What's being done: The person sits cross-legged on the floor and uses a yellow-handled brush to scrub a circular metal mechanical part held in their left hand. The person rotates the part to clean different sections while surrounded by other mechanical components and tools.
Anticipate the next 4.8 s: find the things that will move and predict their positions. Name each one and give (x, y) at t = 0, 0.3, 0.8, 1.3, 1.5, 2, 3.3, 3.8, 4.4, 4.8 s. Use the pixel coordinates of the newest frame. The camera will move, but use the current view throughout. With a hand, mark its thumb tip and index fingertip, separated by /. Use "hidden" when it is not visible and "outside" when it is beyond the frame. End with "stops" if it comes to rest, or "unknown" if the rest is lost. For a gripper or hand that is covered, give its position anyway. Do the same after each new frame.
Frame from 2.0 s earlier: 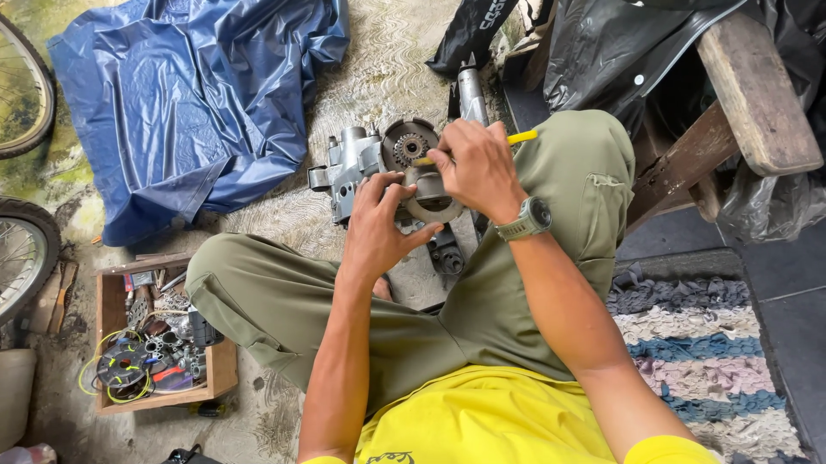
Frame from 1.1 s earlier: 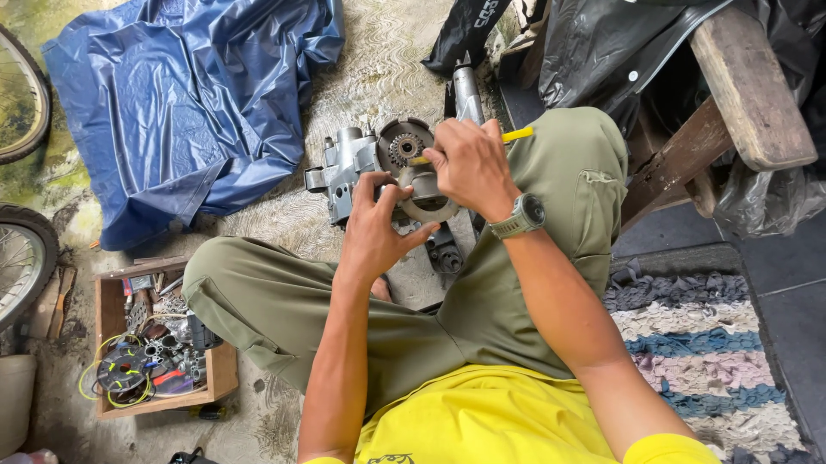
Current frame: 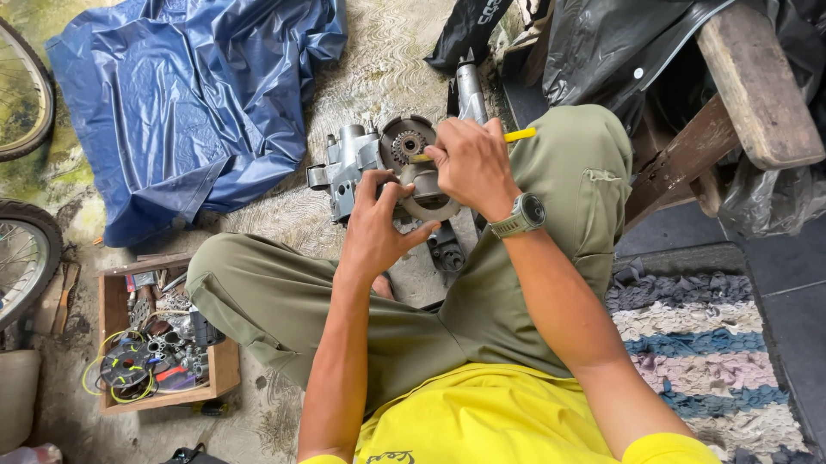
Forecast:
yellow-handled brush: (472, 146) (460, 153) (474, 148) (467, 152) (464, 153) (476, 150) (464, 160) (473, 159) (464, 161) (461, 162)
right hand: (419, 152)/(443, 158) (410, 157)/(434, 163) (419, 152)/(443, 157) (414, 155)/(437, 163) (413, 153)/(435, 161) (421, 145)/(442, 158) (413, 163)/(431, 171) (425, 162)/(442, 169) stops

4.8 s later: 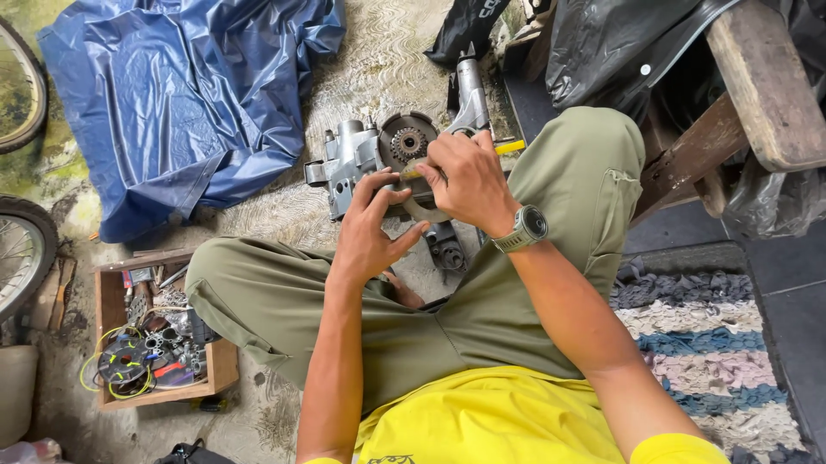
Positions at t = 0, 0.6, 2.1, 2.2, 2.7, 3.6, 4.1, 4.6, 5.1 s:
yellow-handled brush: (463, 160) (476, 149) (457, 162) (465, 157) (457, 165) (466, 157) (459, 164) (463, 161) (469, 156)

